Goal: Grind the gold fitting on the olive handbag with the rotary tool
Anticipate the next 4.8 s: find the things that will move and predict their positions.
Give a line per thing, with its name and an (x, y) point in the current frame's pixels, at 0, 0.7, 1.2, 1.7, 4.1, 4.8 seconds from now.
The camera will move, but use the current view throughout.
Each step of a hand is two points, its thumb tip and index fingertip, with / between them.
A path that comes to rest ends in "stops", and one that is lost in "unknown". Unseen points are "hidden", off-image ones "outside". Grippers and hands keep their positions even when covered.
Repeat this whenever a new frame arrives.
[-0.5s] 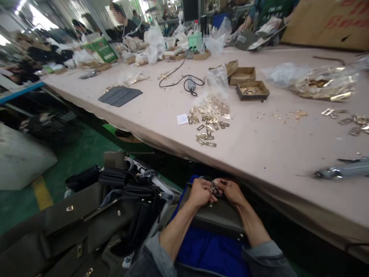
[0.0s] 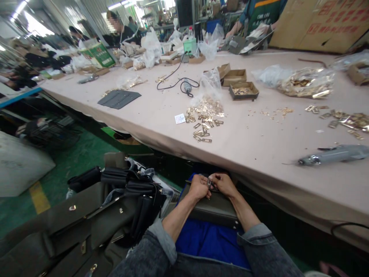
olive handbag: (213, 208) (211, 209) (210, 208) (210, 208) (205, 222) (211, 225)
gold fitting: (209, 184) (208, 183) (208, 183) (208, 181) (200, 187) (204, 187)
left hand: (210, 188)/(211, 186) (210, 185)/(209, 185) (209, 184)/(209, 185) (209, 183)/(208, 184) (205, 189)/(202, 188) (205, 191)/(207, 189)

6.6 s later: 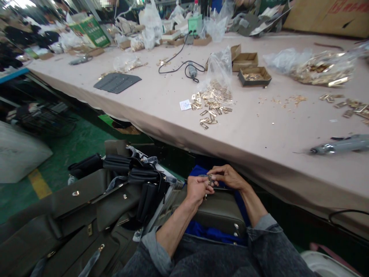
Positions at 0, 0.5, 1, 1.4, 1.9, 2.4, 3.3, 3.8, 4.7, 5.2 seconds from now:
olive handbag: (216, 212) (217, 211) (220, 212) (219, 211) (218, 212) (218, 210) (215, 211) (215, 212) (218, 212) (222, 196)
left hand: (215, 178)/(214, 182) (215, 178)/(215, 180) (214, 182)/(220, 185) (213, 183)/(216, 184) (213, 183)/(215, 184) (215, 183)/(219, 182) (214, 186)/(214, 183) (213, 187)/(214, 183) (217, 177)/(213, 180) (215, 178)/(211, 180)
right hand: (213, 177)/(208, 176) (215, 178)/(209, 174) (217, 179)/(211, 174) (218, 179)/(212, 174) (217, 179)/(212, 176) (215, 177)/(211, 175) (211, 179)/(209, 179) (211, 179)/(208, 179) (213, 174)/(212, 172) (354, 136)/outside

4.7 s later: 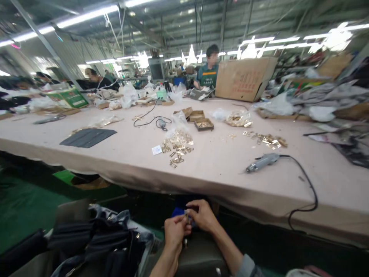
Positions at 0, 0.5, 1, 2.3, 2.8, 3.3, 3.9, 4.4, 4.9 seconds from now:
olive handbag: (199, 255) (201, 234) (201, 233) (199, 242) (201, 246) (202, 241) stops
right hand: (187, 210)/(187, 208) (259, 156)/(271, 161) (218, 163)/(219, 153) (246, 162)/(254, 156) (262, 152)/(270, 154) (265, 145)/(268, 150) (259, 147)/(264, 151) stops

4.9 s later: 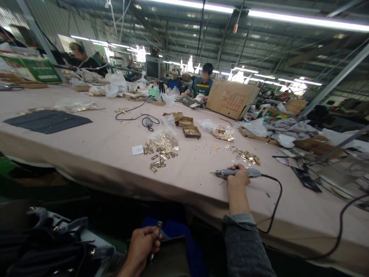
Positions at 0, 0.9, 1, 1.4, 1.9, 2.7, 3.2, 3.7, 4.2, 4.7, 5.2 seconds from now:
olive handbag: (168, 259) (169, 259) (167, 262) (164, 276) (167, 265) stops
gray corded rotary tool: (238, 173) (239, 172) (237, 173) (228, 185) (241, 179) (242, 180) (242, 179) (242, 180) (238, 176) stops
right hand: (237, 164)/(241, 168) (239, 162)/(242, 167) (240, 162)/(242, 167) (226, 172)/(229, 176) (240, 169)/(243, 173) (242, 170)/(245, 176) (243, 168)/(244, 174) (241, 169)/(244, 174) (237, 166)/(240, 171) stops

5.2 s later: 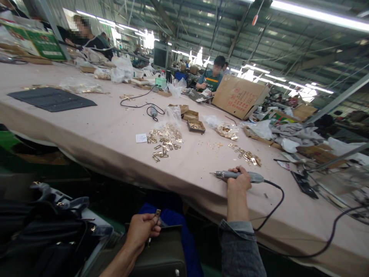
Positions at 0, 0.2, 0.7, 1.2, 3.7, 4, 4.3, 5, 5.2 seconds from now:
olive handbag: (161, 251) (161, 251) (161, 252) (157, 262) (154, 269) (155, 270) (161, 256) (162, 252) (161, 252)
gold fitting: (158, 213) (158, 213) (157, 213) (160, 216) (156, 222) (153, 217) (155, 214) stops
gray corded rotary tool: (239, 176) (239, 176) (239, 176) (233, 188) (206, 209) (242, 177) (238, 172) (234, 172) (234, 172)
left hand: (161, 216)/(160, 220) (161, 216)/(160, 220) (162, 216)/(159, 221) (164, 216)/(162, 223) (157, 224)/(160, 229) (158, 220)/(158, 222) (159, 222)/(158, 220) stops
right hand: (239, 166)/(243, 170) (240, 166)/(243, 171) (240, 166)/(243, 171) (230, 177)/(233, 180) (191, 200)/(195, 196) (243, 167)/(246, 169) (238, 161)/(241, 166) (233, 163)/(236, 167) (233, 163)/(236, 167)

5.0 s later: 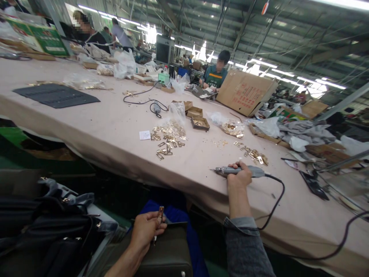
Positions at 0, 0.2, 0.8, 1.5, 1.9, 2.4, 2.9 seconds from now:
olive handbag: (167, 250) (166, 250) (167, 251) (163, 259) (162, 265) (161, 264) (159, 266)
gray corded rotary tool: (240, 171) (241, 171) (242, 172) (238, 186) (188, 206) (183, 207) hidden
left hand: (164, 219)/(164, 216) (164, 219)/(163, 216) (164, 219)/(164, 216) (164, 217)/(165, 218) (161, 224)/(164, 218) stops
right hand: (240, 162)/(243, 166) (240, 162)/(244, 166) (241, 162)/(244, 167) (234, 176)/(238, 179) (176, 196)/(181, 197) (172, 197)/(176, 197) unknown

